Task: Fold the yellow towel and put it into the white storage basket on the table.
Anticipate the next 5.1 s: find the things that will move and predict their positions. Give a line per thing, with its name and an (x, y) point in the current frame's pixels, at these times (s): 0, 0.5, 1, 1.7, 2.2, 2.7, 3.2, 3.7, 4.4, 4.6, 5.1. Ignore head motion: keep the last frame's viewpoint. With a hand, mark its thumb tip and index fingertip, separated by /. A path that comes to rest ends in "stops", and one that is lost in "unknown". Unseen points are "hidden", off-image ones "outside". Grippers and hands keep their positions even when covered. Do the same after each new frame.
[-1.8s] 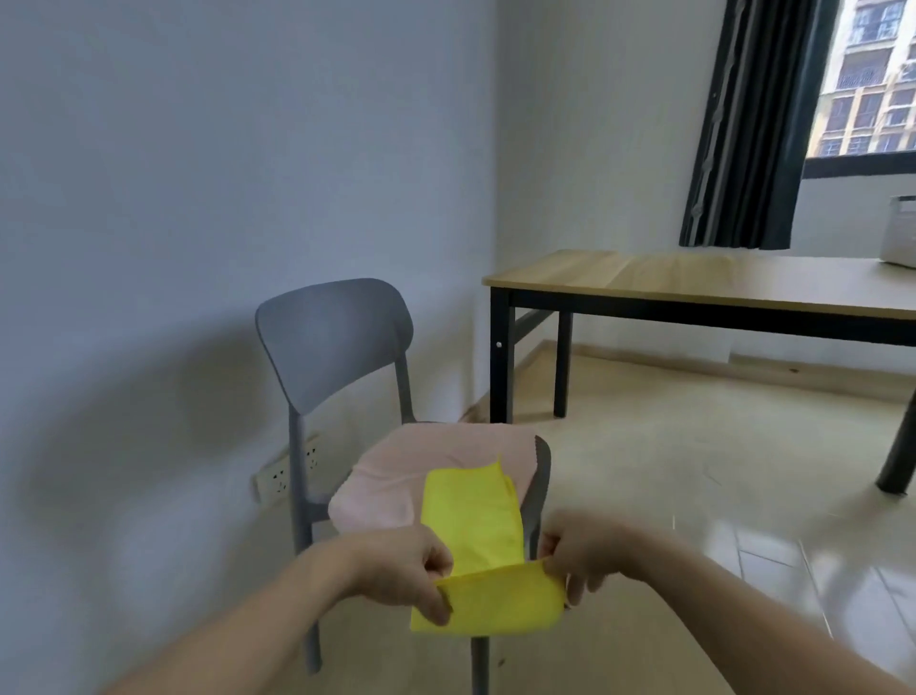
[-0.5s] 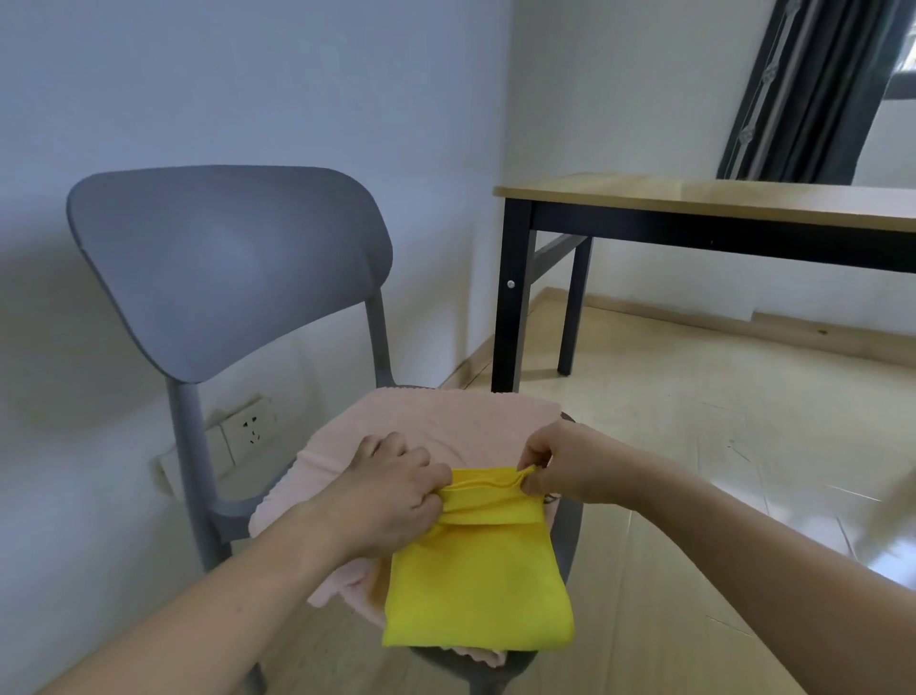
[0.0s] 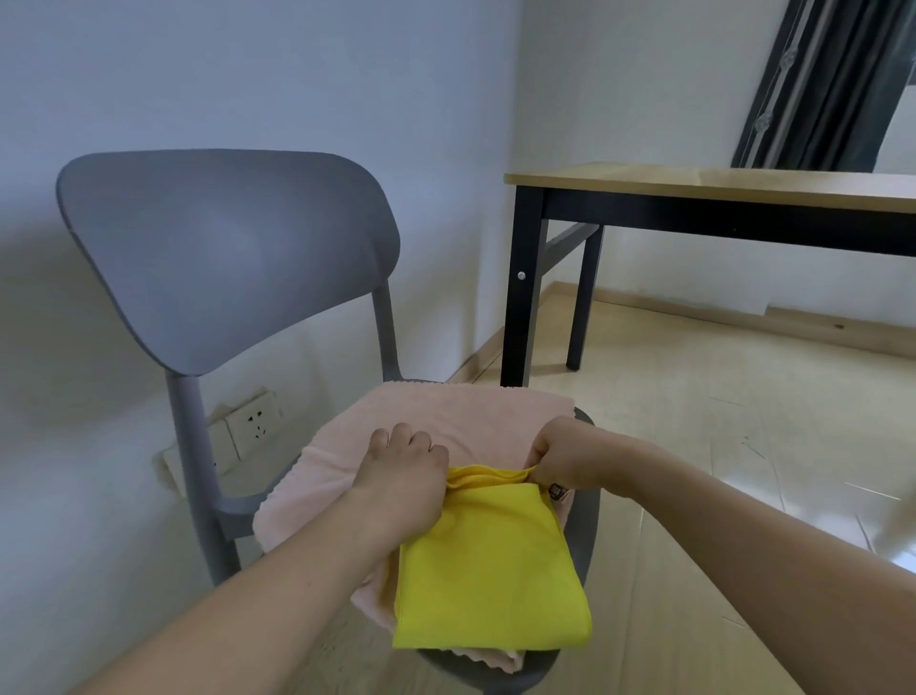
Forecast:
yellow towel: (490, 562) (509, 458) (541, 635) (476, 577) (461, 532) (513, 483) (561, 450) (754, 84) outside outside outside
left hand: (419, 467)/(429, 451) (426, 336)/(409, 340) (432, 499)/(408, 484) (403, 613)/(396, 587) (394, 508)/(398, 493) (433, 419)/(439, 418) (505, 375)/(503, 385) outside outside outside outside
right hand: (528, 477)/(527, 480) (579, 320)/(559, 323) (669, 403)/(596, 356) (581, 585)/(600, 590) (529, 495)/(511, 477) (621, 418)/(596, 432) (634, 392)/(609, 406) outside/(843, 33) outside outside outside

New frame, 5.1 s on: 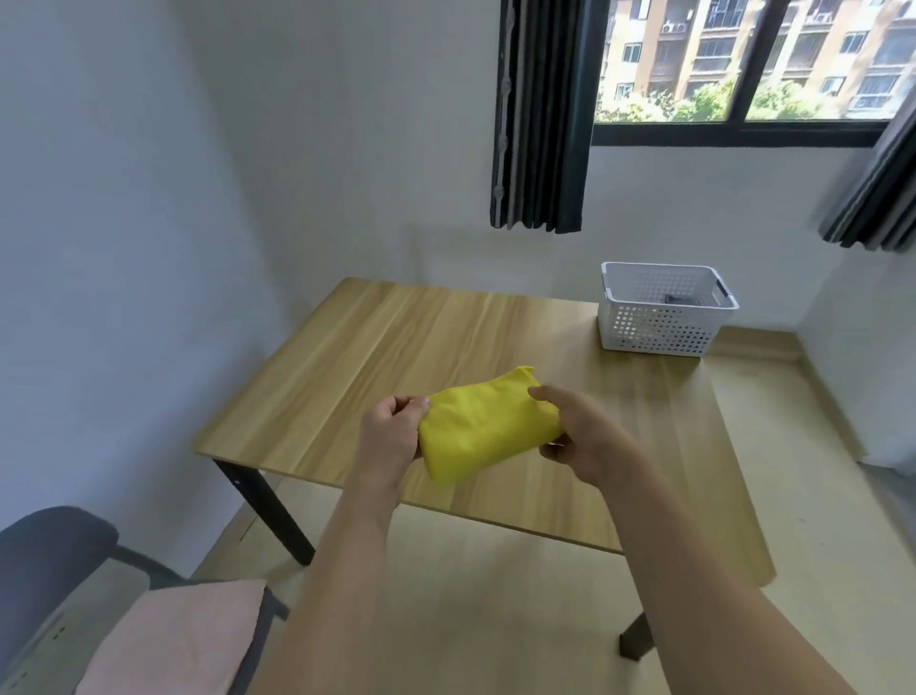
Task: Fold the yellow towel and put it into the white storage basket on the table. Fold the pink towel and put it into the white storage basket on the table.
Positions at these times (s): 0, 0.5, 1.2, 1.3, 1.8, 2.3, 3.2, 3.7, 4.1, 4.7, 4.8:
yellow towel: (485, 424) (647, 368) (707, 293) (702, 278) (654, 281) (644, 326) (644, 308) stops
left hand: (424, 401)/(428, 409) (636, 357)/(631, 361) (720, 292)/(717, 297) (715, 275)/(709, 282) (648, 278)/(654, 270) (634, 317)/(632, 324) (649, 259)/(633, 256) (622, 292)/(600, 285) (529, 349)/(503, 334) (258, 476)/(250, 449) (204, 495)/(203, 467)
right hand: (527, 392)/(529, 399) (695, 338)/(681, 330) (742, 253)/(723, 245) (737, 237)/(717, 232) (674, 250)/(658, 255) (654, 294)/(645, 300) (692, 256)/(671, 246) (678, 282)/(656, 264) (616, 328)/(593, 301) (374, 453)/(365, 408) (331, 457)/(326, 411)

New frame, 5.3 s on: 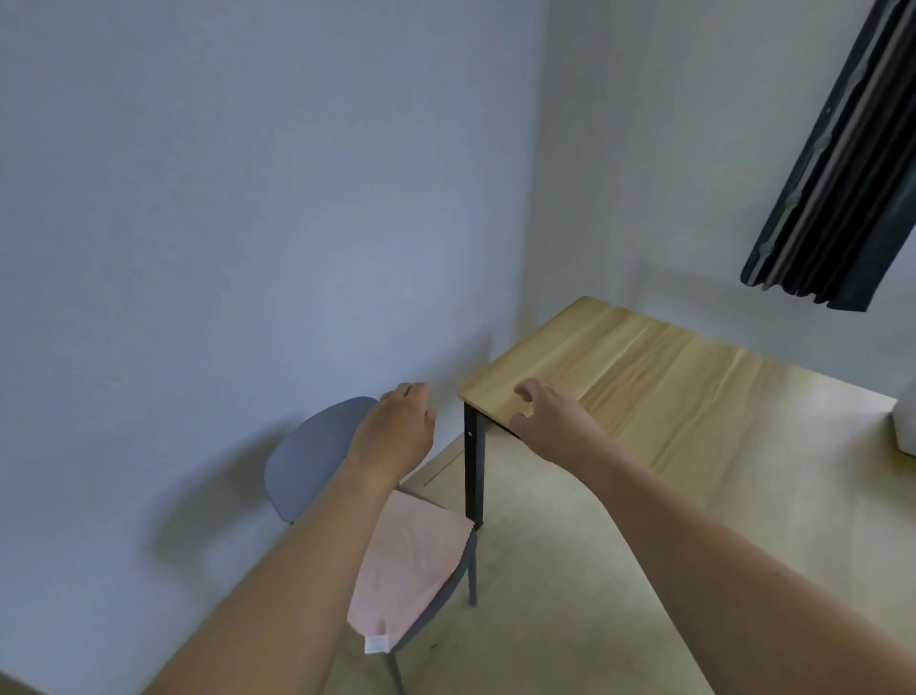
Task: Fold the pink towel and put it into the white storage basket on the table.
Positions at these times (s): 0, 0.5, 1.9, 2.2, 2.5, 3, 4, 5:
pink towel: (405, 562) (405, 562) (382, 582) (358, 604) (349, 650) (346, 646) (340, 657) (336, 624)
left hand: (425, 404)/(423, 392) (327, 414)/(331, 404) (343, 545)/(340, 543) (332, 574)/(334, 566) (323, 613)/(330, 609) (316, 601)/(327, 595) (303, 603)/(300, 611) (319, 549)/(313, 552)
right hand: (518, 414)/(517, 384) (413, 411)/(419, 394) (381, 522)/(379, 528) (374, 574)/(371, 593) (365, 629)/(358, 633) (364, 648)/(352, 641) (368, 646)/(364, 642) (373, 583)/(373, 589)

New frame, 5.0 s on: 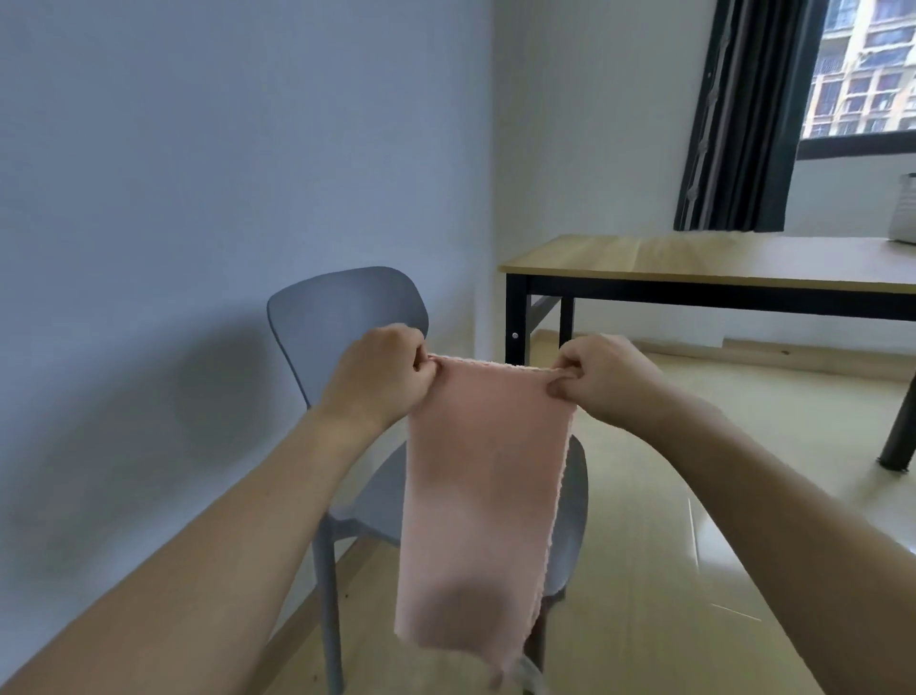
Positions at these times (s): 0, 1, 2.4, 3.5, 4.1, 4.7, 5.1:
pink towel: (479, 509) (515, 605) (517, 579) (519, 516) (527, 530) (510, 522) (511, 519)
left hand: (428, 354)/(414, 367) (453, 532)/(451, 548) (456, 576)/(452, 583) (462, 506)/(464, 518) (472, 507)/(469, 510) (454, 505)/(456, 506) (476, 487)/(464, 498)
right hand: (554, 373)/(554, 386) (579, 539)/(586, 551) (572, 578)/(571, 581) (575, 495)/(576, 507) (576, 505)/(579, 514) (559, 490)/(549, 481) (543, 473)/(541, 481)

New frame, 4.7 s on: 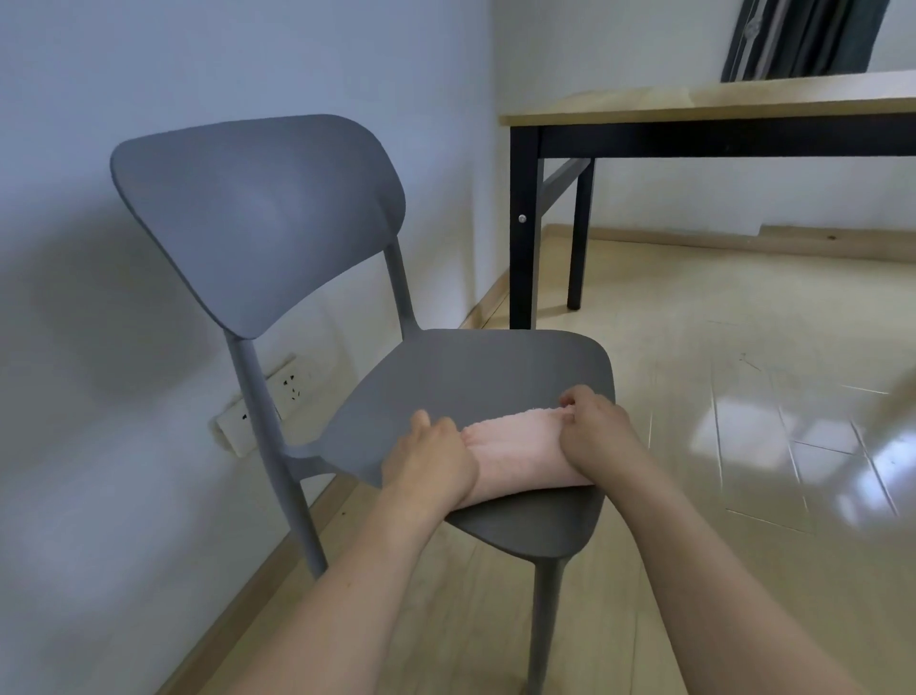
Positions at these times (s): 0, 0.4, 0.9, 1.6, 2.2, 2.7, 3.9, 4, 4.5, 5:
pink towel: (515, 454) (517, 453) (540, 428) (557, 273) outside outside outside outside outside outside
left hand: (442, 438)/(445, 436) (470, 415)/(454, 429) (448, 354)/(463, 374) (493, 225)/(502, 244) outside outside outside outside outside outside
right hand: (580, 413)/(567, 400) (560, 394)/(557, 401) (603, 351)/(596, 384) (609, 229)/(600, 250) outside outside outside outside outside outside

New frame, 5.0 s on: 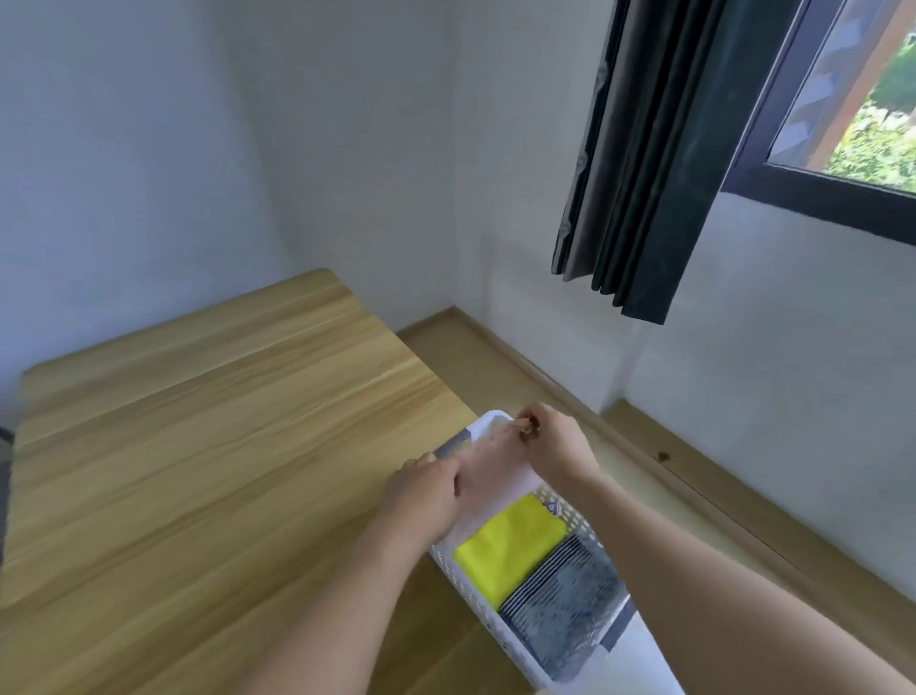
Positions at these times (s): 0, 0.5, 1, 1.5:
left hand: (438, 486)/(455, 483) (457, 516)/(452, 489) (456, 510)/(454, 487) (469, 489)/(463, 472)
right hand: (529, 423)/(519, 428) (511, 451)/(500, 427) (500, 467)/(495, 463) (530, 459)/(520, 449)

